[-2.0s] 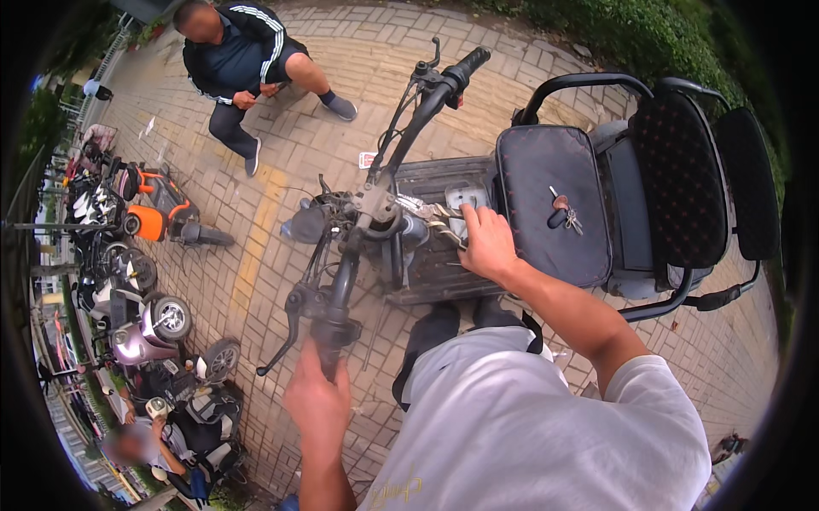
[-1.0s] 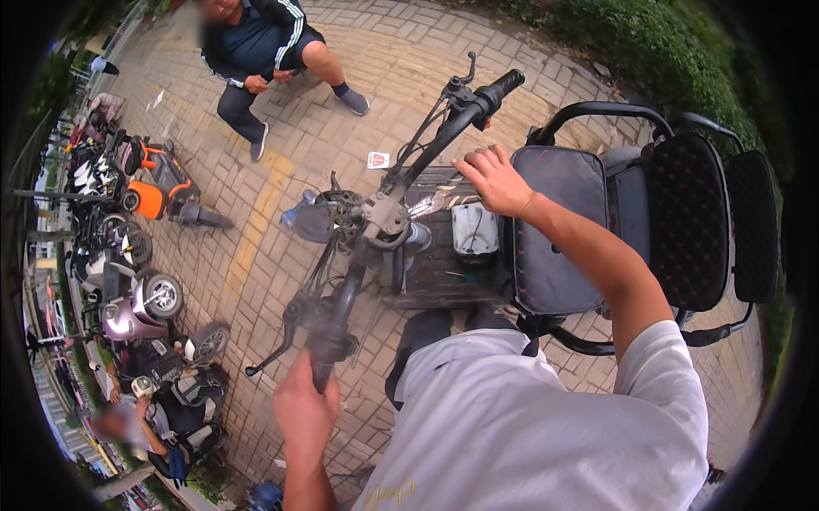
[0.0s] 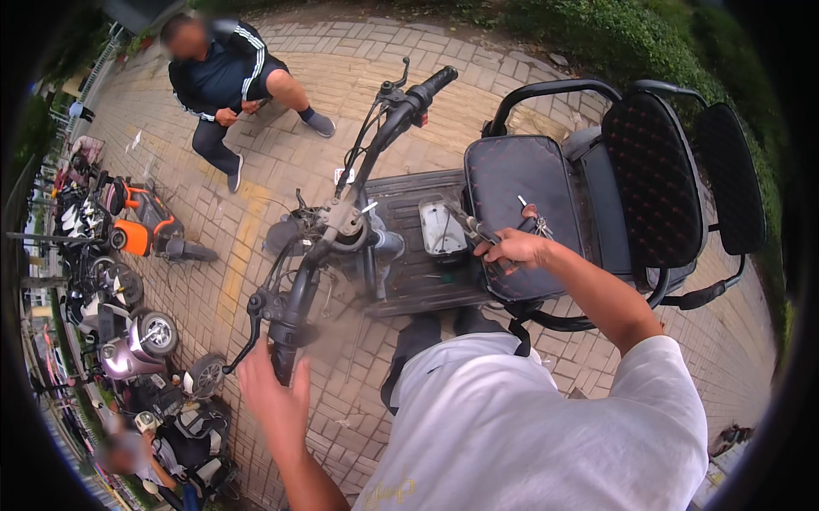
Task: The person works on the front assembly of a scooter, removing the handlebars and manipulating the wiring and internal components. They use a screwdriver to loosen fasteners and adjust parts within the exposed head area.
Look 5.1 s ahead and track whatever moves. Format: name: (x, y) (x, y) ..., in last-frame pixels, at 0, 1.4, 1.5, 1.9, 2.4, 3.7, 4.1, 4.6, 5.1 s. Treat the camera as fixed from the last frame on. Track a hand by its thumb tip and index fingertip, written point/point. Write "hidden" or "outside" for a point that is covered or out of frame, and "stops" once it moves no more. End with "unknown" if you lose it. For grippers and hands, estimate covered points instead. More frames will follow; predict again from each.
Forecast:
metal locking pliers: (479, 233) hidden hidden hidden (526, 239) (480, 231) (464, 213) (428, 200) (418, 203)
black scooter handlebar assembly: (344, 221) (299, 240) (301, 237) (316, 237) (326, 228) (314, 232) (302, 237) (292, 233) (293, 228)
long silver hex key: (369, 207) (369, 207) (369, 207) (369, 207) (369, 207) (369, 207) (369, 207) (360, 211) (347, 219)
left hand: (302, 362)/(264, 340) (336, 363)/(303, 332) (333, 361)/(304, 332) (326, 354)/(297, 329) (317, 356)/(290, 329) (319, 368)/(288, 342) (324, 374)/(287, 343) (331, 380)/(292, 344) (332, 386)/(293, 346)
right hand: (487, 259)/(478, 254) (385, 192)/(393, 208) (389, 191)/(397, 207) (376, 189)/(383, 210) (539, 265)/(540, 253) (486, 240)/(478, 248) (436, 221)/(454, 235) (414, 200)/(428, 218) (410, 217)/(423, 218)

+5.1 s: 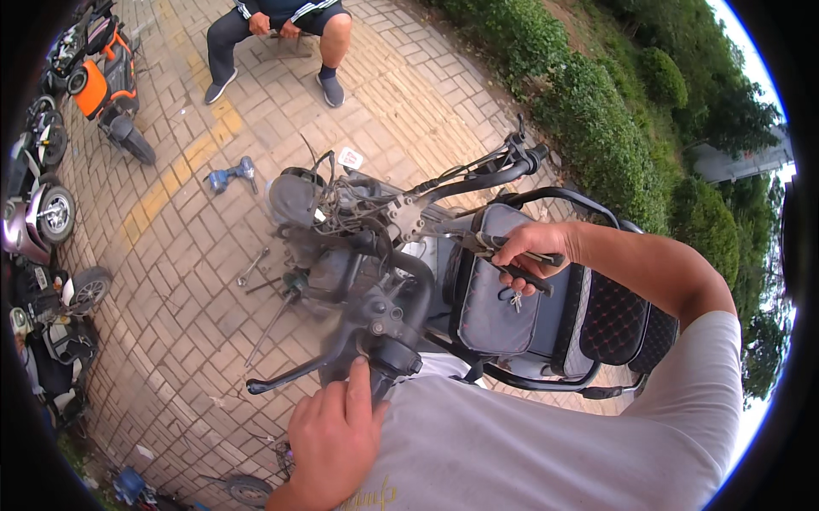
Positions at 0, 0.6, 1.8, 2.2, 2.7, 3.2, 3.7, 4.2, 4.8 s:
metal locking pliers: (499, 252) (466, 224) (524, 290) stops
black scooter handlebar assembly: (404, 218) (407, 217) (428, 230) (438, 241) (444, 247) (432, 247) (433, 250) stops
long silver hex key: (443, 235) (444, 225) (392, 227) (402, 212) (420, 217) (406, 201) stops
left hand: (380, 411)/(360, 361) (381, 409)/(361, 361) (352, 377)/(315, 356) (366, 368)/(334, 348) (374, 367)/(347, 349) (366, 357)/(331, 335) (368, 349)/(336, 327) stops
right hand: (494, 262)/(504, 268) (504, 240)/(507, 222) (481, 249)/(476, 256) (404, 218)/(408, 239) (432, 227)/(419, 218) (414, 204)/(401, 204) (442, 206)/(420, 197) (408, 212)/(400, 196) (409, 201)/(401, 208)

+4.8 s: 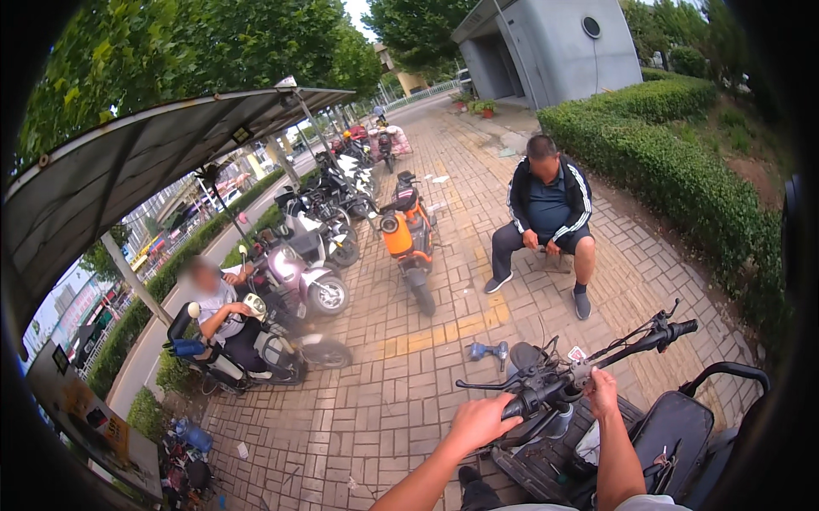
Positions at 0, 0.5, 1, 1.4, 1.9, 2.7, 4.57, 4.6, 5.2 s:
left hand: (519, 421)/(511, 400) (520, 420)/(510, 401) (520, 420)/(509, 401) (520, 421)/(510, 401) (519, 423)/(510, 403) (517, 438)/(507, 418) (523, 435)/(515, 414) stops
right hand: (594, 370)/(588, 375) (607, 367)/(599, 368) (602, 376)/(601, 371) (595, 369)/(588, 375) (593, 368)/(588, 378) (597, 341)/(594, 344) (596, 381)/(598, 373) (597, 381)/(598, 372) (605, 364)/(592, 374)

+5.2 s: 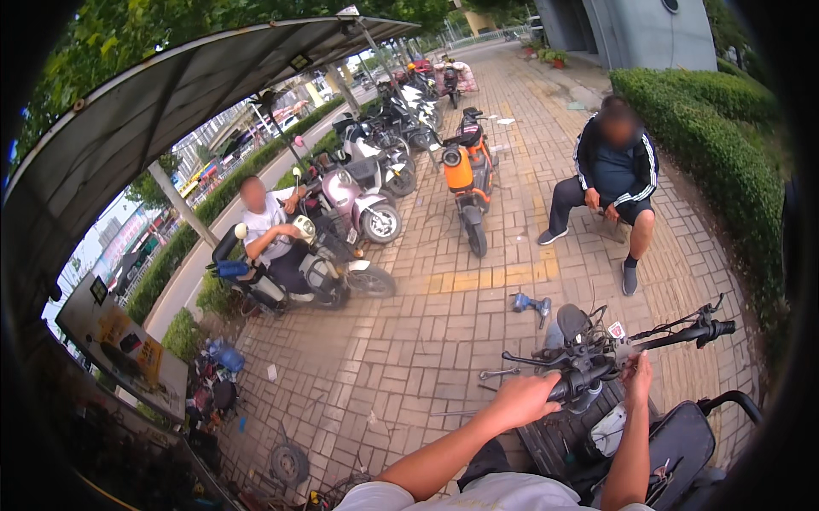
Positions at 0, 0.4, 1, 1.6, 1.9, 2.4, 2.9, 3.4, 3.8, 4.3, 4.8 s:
long silver hex key: (633, 359) (636, 359) (637, 359) (636, 370) (639, 367) (644, 369) (662, 369) (662, 393) (650, 477) (634, 480) (631, 483)
left hand: (555, 406)/(554, 380) (555, 407)/(554, 382) (556, 406)/(554, 380) (553, 407)/(549, 384) (551, 409)/(548, 383) (548, 413)/(545, 385) (546, 411)/(545, 384) (540, 410)/(540, 381) (540, 410)/(541, 381) (536, 408)/(538, 378) (532, 407)/(536, 377)
right hand: (645, 351)/(631, 358) (629, 364)/(632, 361) (633, 363)/(635, 369) (629, 365)/(631, 364) (626, 367)/(630, 366) (626, 365)/(629, 364) (657, 368)/(654, 373) (678, 395)/(670, 403) (672, 463)/(664, 470) (648, 493)/(638, 494) (627, 503)/(623, 500)

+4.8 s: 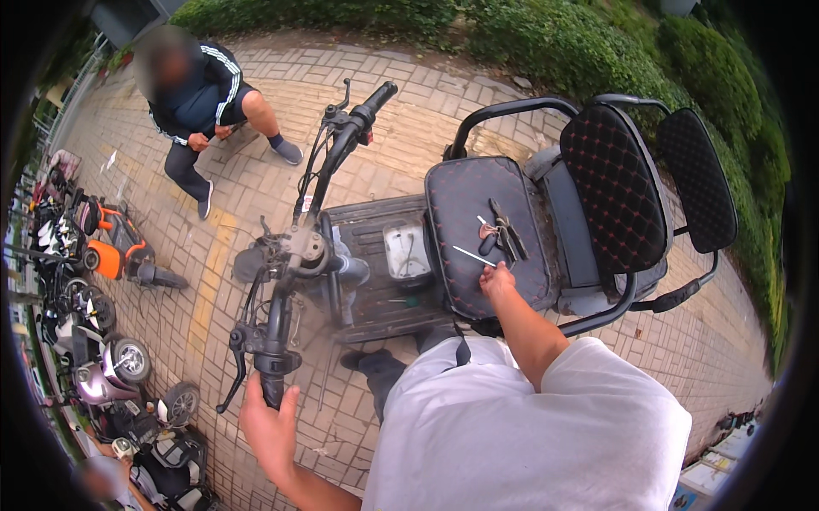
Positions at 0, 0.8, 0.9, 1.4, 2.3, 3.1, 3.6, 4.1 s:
black scooter handlebar assembly: (306, 245) (306, 245) (303, 247) (299, 254) (294, 240) (290, 230) (253, 231) (225, 244)
long silver hex key: (477, 258) (501, 250) stops
left hand: (293, 393)/(261, 374) (294, 392)/(260, 374) (295, 394)/(263, 377) (353, 401)/(342, 386) (317, 417)/(330, 389) (313, 449)/(316, 408) (255, 440)/(264, 398) (208, 437)/(224, 395)
right hand: (502, 262)/(495, 265) (515, 270)/(506, 263) (512, 266)/(501, 259) (364, 211)/(363, 220) (330, 120)/(325, 134) (311, 96)/(304, 118) (246, 98)/(243, 122) (177, 137)/(183, 160)

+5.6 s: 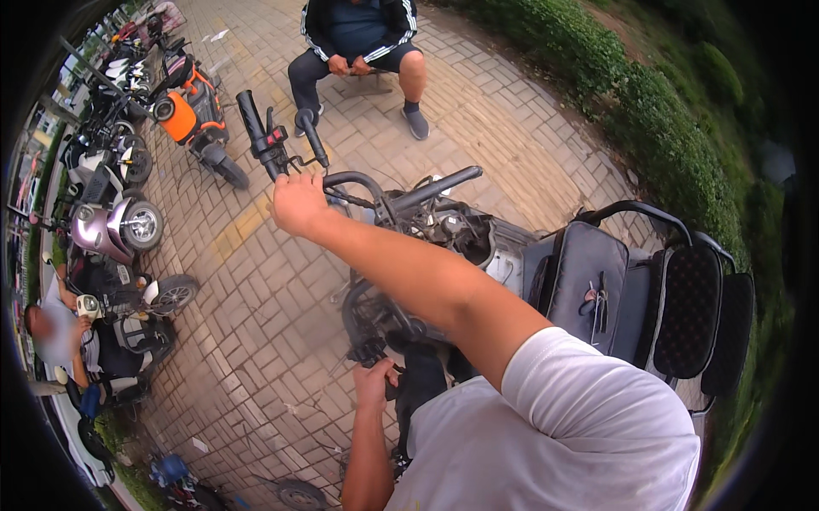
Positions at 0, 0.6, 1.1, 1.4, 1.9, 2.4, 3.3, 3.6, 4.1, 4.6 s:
black scooter handlebar assembly: (374, 262) (363, 287) (375, 299) (377, 295) (379, 290) (382, 287) (384, 285) (387, 281) (380, 291) (369, 297)
left hand: (390, 360)/(388, 360) (389, 354)/(386, 363) (408, 343)/(407, 352) (409, 335)/(408, 344) (422, 321)/(425, 329) (423, 320)/(423, 328) (422, 333)/(423, 338) (428, 328)/(430, 335) (427, 339)/(425, 342) (423, 349)/(421, 352)
right hand: (278, 203)/(285, 185) (465, 332)/(463, 333) (467, 326)/(467, 325) (475, 329)/(474, 325) (381, 455)/(340, 445) (485, 337)/(481, 331) (490, 355)/(488, 348) (498, 332)/(497, 326) (468, 244)/(459, 230) (468, 248)/(467, 237)

